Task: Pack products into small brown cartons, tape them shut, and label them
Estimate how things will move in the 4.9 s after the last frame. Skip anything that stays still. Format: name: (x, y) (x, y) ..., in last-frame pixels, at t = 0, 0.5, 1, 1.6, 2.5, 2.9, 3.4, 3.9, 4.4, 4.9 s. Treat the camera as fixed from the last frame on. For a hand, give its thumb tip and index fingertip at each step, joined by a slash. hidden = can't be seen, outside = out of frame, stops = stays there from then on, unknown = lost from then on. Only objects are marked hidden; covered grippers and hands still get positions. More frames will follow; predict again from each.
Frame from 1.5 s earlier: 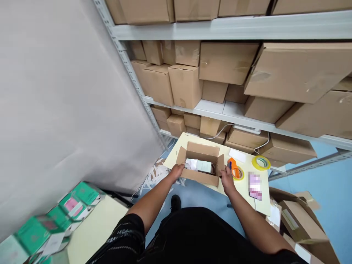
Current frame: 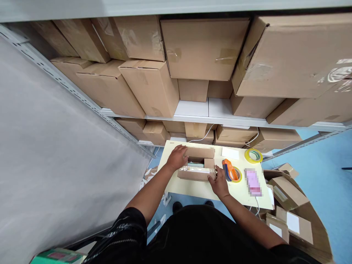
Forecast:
small brown carton: (197, 164) (196, 168) (196, 168) (197, 168) (197, 170) (197, 174) stops
orange and blue tape dispenser: (231, 172) (231, 172) (231, 172) (230, 170) (206, 162) (198, 165) stops
left hand: (187, 157)/(189, 147) (183, 170)/(187, 167) (183, 172)/(188, 165) (186, 173)/(189, 165) (186, 170)/(191, 168) (186, 161)/(187, 162) (174, 162)/(176, 162) (176, 165)/(178, 167) (176, 164)/(179, 158) (185, 171)/(187, 158)
right hand: (210, 176)/(215, 165) (210, 176)/(212, 166) (207, 176)/(209, 165) (227, 177)/(229, 175) (207, 157)/(211, 165) (197, 162)/(206, 167) (195, 162)/(205, 167) stops

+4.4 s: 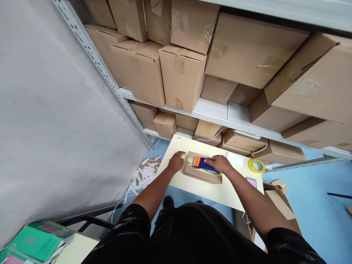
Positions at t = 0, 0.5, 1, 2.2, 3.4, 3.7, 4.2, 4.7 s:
orange and blue tape dispenser: (205, 164) (207, 164) (217, 167) hidden (233, 178) stops
left hand: (183, 159)/(186, 153) (192, 167)/(196, 155) (194, 173)/(196, 154) unknown
right hand: (204, 160)/(211, 166) (204, 159)/(212, 165) (214, 162)/(221, 169) unknown

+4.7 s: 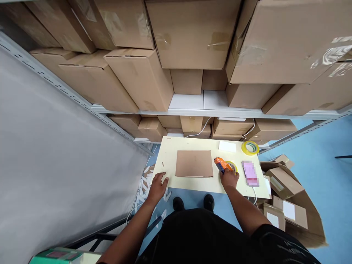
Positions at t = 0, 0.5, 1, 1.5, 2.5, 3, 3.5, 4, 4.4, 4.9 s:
small brown carton: (194, 164) (194, 164) (194, 164) (194, 164) (194, 164) (190, 156) (194, 164) (181, 169) (181, 169) (188, 161)
orange and blue tape dispenser: (225, 166) (224, 174) (237, 186) (247, 189) (236, 188) (219, 204) (214, 205) (215, 201) (216, 198) (216, 181)
left hand: (167, 177)/(167, 173) (198, 162)/(201, 162) (226, 170)/(226, 169) (240, 164)/(234, 169) (229, 163)/(228, 165) (216, 170)/(216, 167) (214, 155)/(217, 152) (169, 173)/(183, 156) (166, 184)/(178, 169) (179, 179)/(184, 162)
right hand: (222, 172)/(225, 171) (223, 180)/(223, 176) (248, 188)/(239, 185) (255, 191)/(242, 195) (240, 185)/(231, 190) (221, 195)/(216, 206) (217, 196)/(211, 205) (217, 193)/(213, 199) (218, 188)/(213, 195) (219, 173)/(214, 179)

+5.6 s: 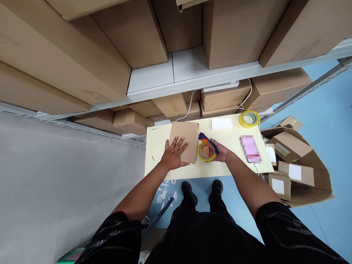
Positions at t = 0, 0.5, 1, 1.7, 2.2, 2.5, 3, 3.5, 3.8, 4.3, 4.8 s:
small brown carton: (184, 142) (183, 140) (186, 141) (185, 148) (185, 148) (187, 144) (192, 148) (186, 143) (185, 141) (185, 139) (184, 142)
orange and blue tape dispenser: (207, 148) (214, 168) (215, 163) (215, 156) (220, 164) (223, 191) (204, 174) (208, 155) (211, 150) (219, 194) (201, 181)
left hand: (187, 164)/(188, 143) (192, 159)/(188, 139) (201, 157)/(189, 140) (182, 165)/(181, 145) (187, 163)/(181, 145) (191, 159)/(182, 142) (194, 168)/(186, 153) (184, 165)/(187, 147) unknown
right hand: (210, 139)/(204, 147) (218, 158)/(214, 168) unknown

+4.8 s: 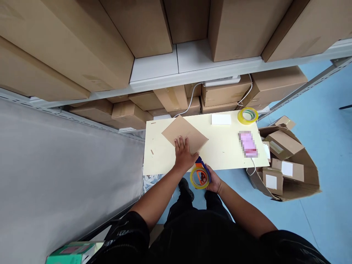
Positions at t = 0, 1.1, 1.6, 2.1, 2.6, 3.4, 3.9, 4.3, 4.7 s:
orange and blue tape dispenser: (200, 175) (216, 154) (216, 164) (206, 161) (207, 145) (208, 187) (202, 179) (209, 191) (196, 172)
left hand: (197, 153)/(187, 138) (173, 157)/(182, 141) unknown
right hand: (205, 165)/(203, 175) (216, 145)/(215, 152) (218, 155)/(213, 164) (211, 153)/(202, 160) (207, 135)/(202, 145) (212, 174)/(210, 185) (207, 168)/(206, 179) (212, 178)/(208, 189) (199, 161)/(194, 170)

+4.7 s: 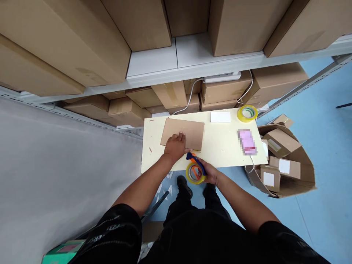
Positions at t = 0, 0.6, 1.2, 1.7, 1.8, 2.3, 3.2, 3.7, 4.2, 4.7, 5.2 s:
small brown carton: (183, 135) (182, 135) (182, 138) (180, 140) (180, 140) (181, 138) (181, 143) (181, 144) (181, 143) (180, 144) (182, 141)
orange and blue tape dispenser: (195, 169) (210, 170) (226, 146) stops
left hand: (194, 149)/(186, 134) (192, 148)/(185, 134) (193, 149)/(186, 135) (179, 143)/(177, 137) (171, 140)/(171, 136) (169, 137)/(168, 135) (159, 150)/(160, 136) (168, 149)/(167, 135) (167, 149)/(167, 135) (166, 148)/(167, 135) (172, 125)/(174, 123)
right hand: (198, 158)/(193, 167) (211, 161)/(209, 170) (221, 153)/(224, 146) unknown

